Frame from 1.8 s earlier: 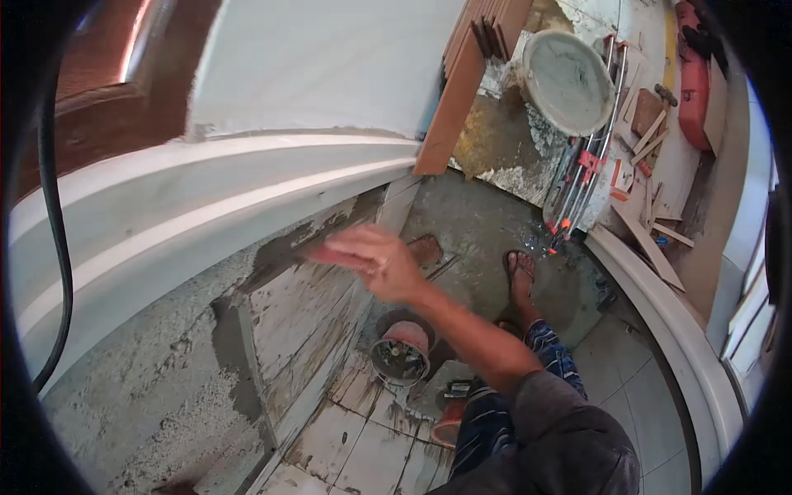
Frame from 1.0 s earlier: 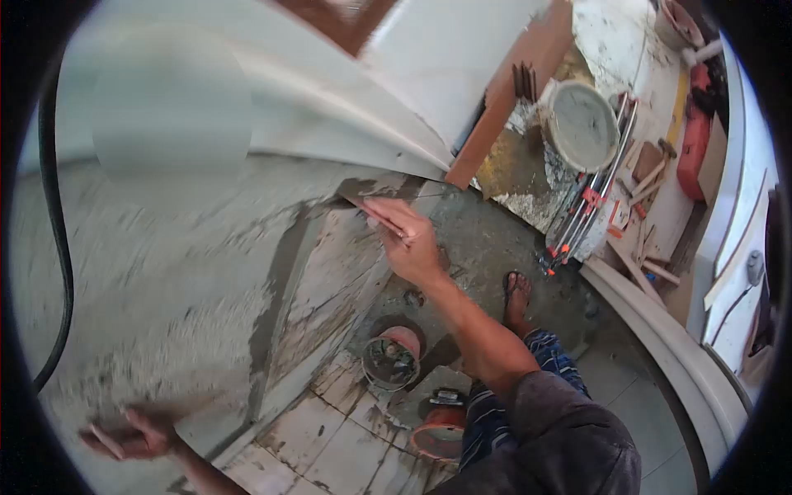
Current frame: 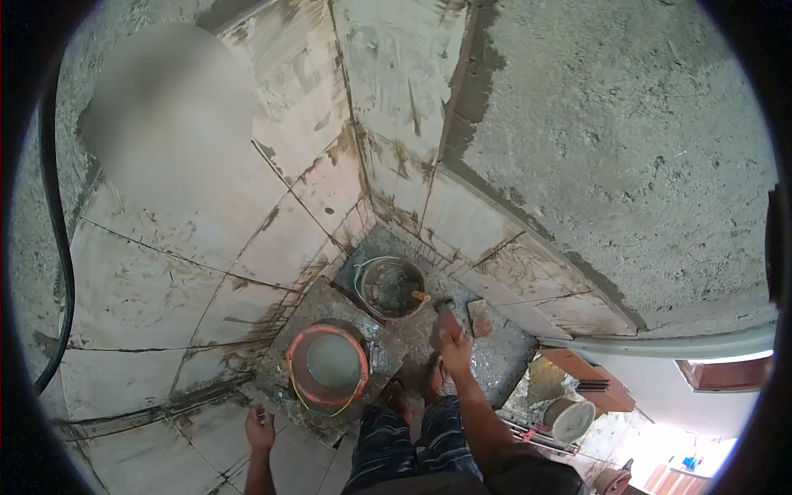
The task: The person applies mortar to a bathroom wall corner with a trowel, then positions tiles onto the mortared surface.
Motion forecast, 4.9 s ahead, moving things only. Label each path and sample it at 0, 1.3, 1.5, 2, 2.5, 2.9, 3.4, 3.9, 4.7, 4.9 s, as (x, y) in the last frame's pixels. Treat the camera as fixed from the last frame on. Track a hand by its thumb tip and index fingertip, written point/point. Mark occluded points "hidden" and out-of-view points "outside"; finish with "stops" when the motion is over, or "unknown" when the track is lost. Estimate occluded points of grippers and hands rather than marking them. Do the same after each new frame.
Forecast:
red plastic mortar scraper: (449, 322) (428, 212) (414, 261) (379, 283) (373, 297) (390, 282) (309, 311) (112, 426) hidden (62, 388)
left hand: (277, 419)/(269, 412) (372, 435)/(367, 436) (379, 420)/(375, 420) (392, 429)/(388, 435) (395, 412)/(393, 417) (393, 412)/(389, 416) (346, 444)/(346, 441) outside outside outside
right hand: (445, 333)/(449, 323) (422, 213)/(424, 202) (408, 265)/(412, 259) (378, 291)/(378, 282) (376, 298)/(376, 297) (395, 283)/(391, 280) (317, 312)/(307, 300) (115, 432)/(109, 415) unknown

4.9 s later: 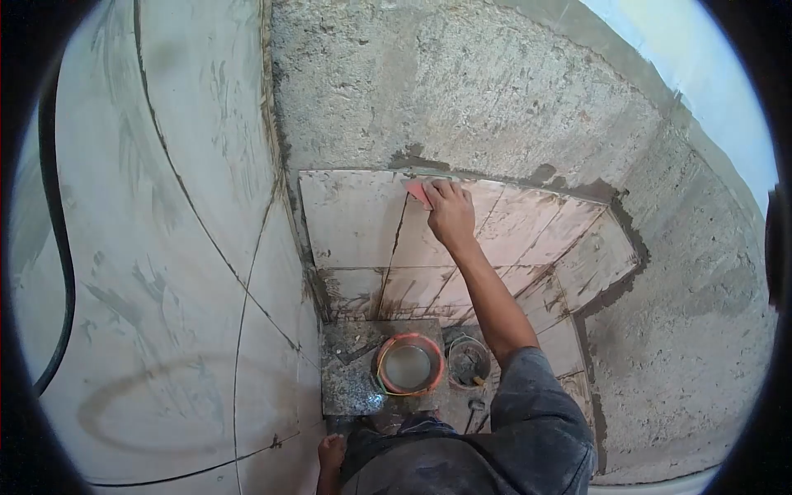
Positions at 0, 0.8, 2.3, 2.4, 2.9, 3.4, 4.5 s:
red plastic mortar scraper: (422, 191) (416, 289) (470, 364) (475, 362) (433, 269) (330, 199) (405, 248)
left hand: (343, 438)/(338, 435) (353, 429)/(350, 432) (413, 427)/(405, 429) (413, 427)/(405, 432) (381, 413)/(375, 415) (356, 422)/(348, 420) (352, 421)/(349, 421)
right hand: (431, 198)/(430, 184) (420, 300)/(415, 285) (471, 365)/(468, 364) (476, 363)/(473, 363) (438, 281)/(432, 272) (346, 209)/(341, 187) (416, 264)/(411, 245)

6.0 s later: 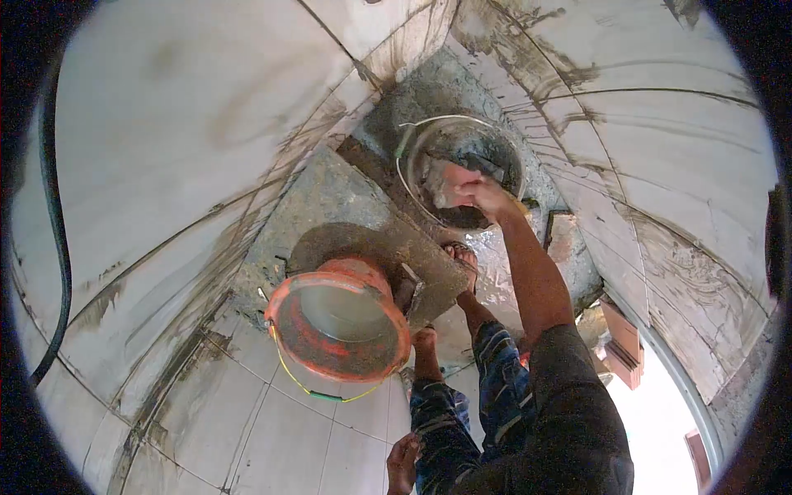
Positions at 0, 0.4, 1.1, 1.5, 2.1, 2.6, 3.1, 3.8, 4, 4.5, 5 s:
red plastic mortar scraper: (450, 183) (440, 288) hidden hidden hidden hidden hidden outside outside outside hidden
narrow cut tile strip: hidden hidden hidden hidden hidden hidden hidden outside (556, 493) outside outside
left hand: (414, 445)/(413, 436) (388, 475)/(387, 464) outside outside outside outside outside outside (560, 491)/(566, 485) outside outside
right hand: (458, 190)/(451, 182) (427, 307)/(421, 293) unknown

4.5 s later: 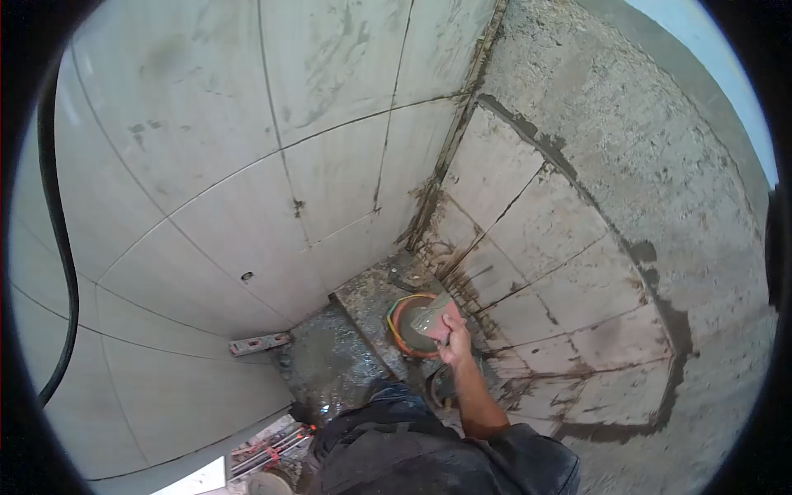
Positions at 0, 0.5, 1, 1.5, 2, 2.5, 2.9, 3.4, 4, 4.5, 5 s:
red plastic mortar scraper: (437, 318) (474, 274) (508, 271) (508, 284) (506, 287) (502, 312) (501, 268) (490, 139) (481, 117) (479, 120) (491, 123)
narrow cut tile strip: (226, 435) (283, 385) (428, 227) (452, 202) (451, 137) (459, 123) (458, 127) (462, 135) (461, 126) (456, 137) (461, 132)
left hand: (240, 451)/(240, 452) (310, 394)/(295, 385) (413, 248)/(411, 232) (444, 175)/(449, 175) (446, 133)/(453, 135) (454, 124)/(463, 126) (451, 125)/(459, 128) (449, 130)/(456, 130) (450, 142)/(456, 140) (451, 161)/(449, 157) (461, 165)/(449, 155)
right hand: (447, 316)/(446, 308) (484, 268)/(479, 258) (519, 268)/(517, 261) (520, 279)/(530, 276) (521, 288)/(528, 285) (518, 315)/(523, 313) (518, 270)/(518, 266) (487, 108)/(493, 110) (473, 94)/(478, 95) (473, 96)/(481, 97) (482, 102)/(479, 97)

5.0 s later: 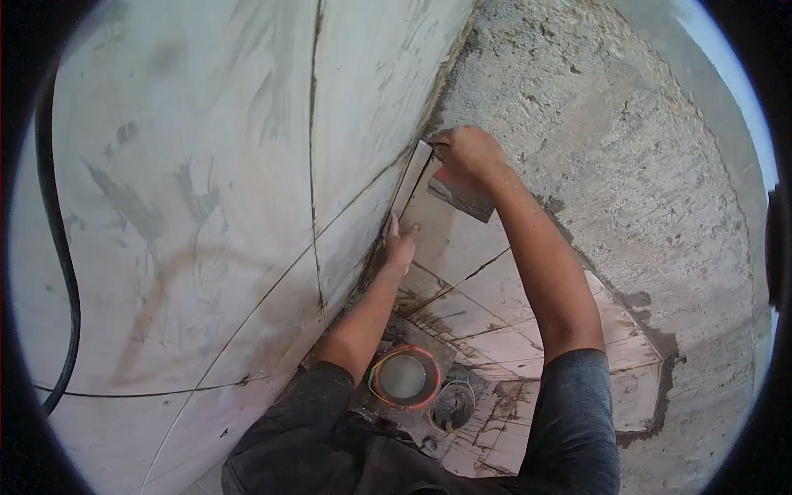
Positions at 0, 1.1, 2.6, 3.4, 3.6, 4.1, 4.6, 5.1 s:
red plastic mortar scraper: (462, 192) (440, 185) (547, 374) (537, 407) (494, 408) (498, 430) (494, 433) (503, 440)
narrow cut tile strip: (408, 186) (398, 202) (434, 215) (496, 332) (428, 273) (428, 224) (413, 202) (408, 199)
left hand: (415, 229)/(394, 213) (371, 356)/(349, 346) (445, 362)/(439, 354) (461, 292)/(458, 286) (472, 242)/(466, 234) (457, 168)/(455, 159) (439, 158)/(436, 154) (436, 149)/(427, 150)
right hand: (445, 159)/(438, 148) (432, 147)/(436, 142) (564, 336)/(565, 339) (552, 380)/(548, 383) (510, 383)/(506, 383) (513, 410)/(509, 411) (510, 414)/(506, 414) (516, 421)/(513, 423)

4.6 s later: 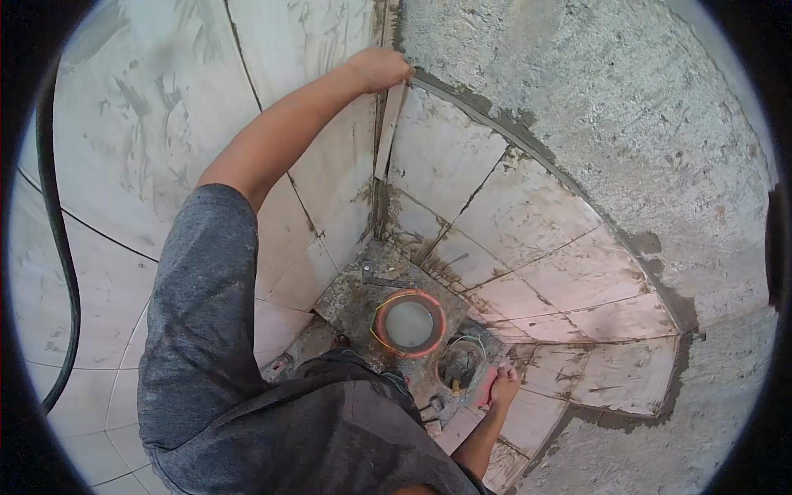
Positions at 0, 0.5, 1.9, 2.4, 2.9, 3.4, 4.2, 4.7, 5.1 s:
red plastic mortar scraper: (483, 386) (491, 396) (480, 392) (482, 404) (470, 413) (481, 402) (389, 296) (360, 253) (364, 230)
narrow cut tile strip: (390, 127) (387, 126) (383, 129) (387, 127) (383, 130) (379, 131) (355, 237) (346, 240) (353, 224)
left hand: (398, 80)/(396, 77) (398, 74)/(391, 77) (403, 75)/(395, 76) (408, 69)/(405, 70) (402, 71)/(399, 71) (394, 80)/(391, 80) (314, 263)/(318, 252) (318, 306)/(313, 294) (323, 271)/(327, 275)
right hand: (502, 367)/(498, 367) (508, 376)/(504, 378) (501, 373)/(497, 377) (506, 390)/(500, 396) (496, 395)/(490, 401) (504, 385)/(493, 385) (398, 265)/(380, 273) (359, 225)/(348, 231) (367, 206)/(355, 211)

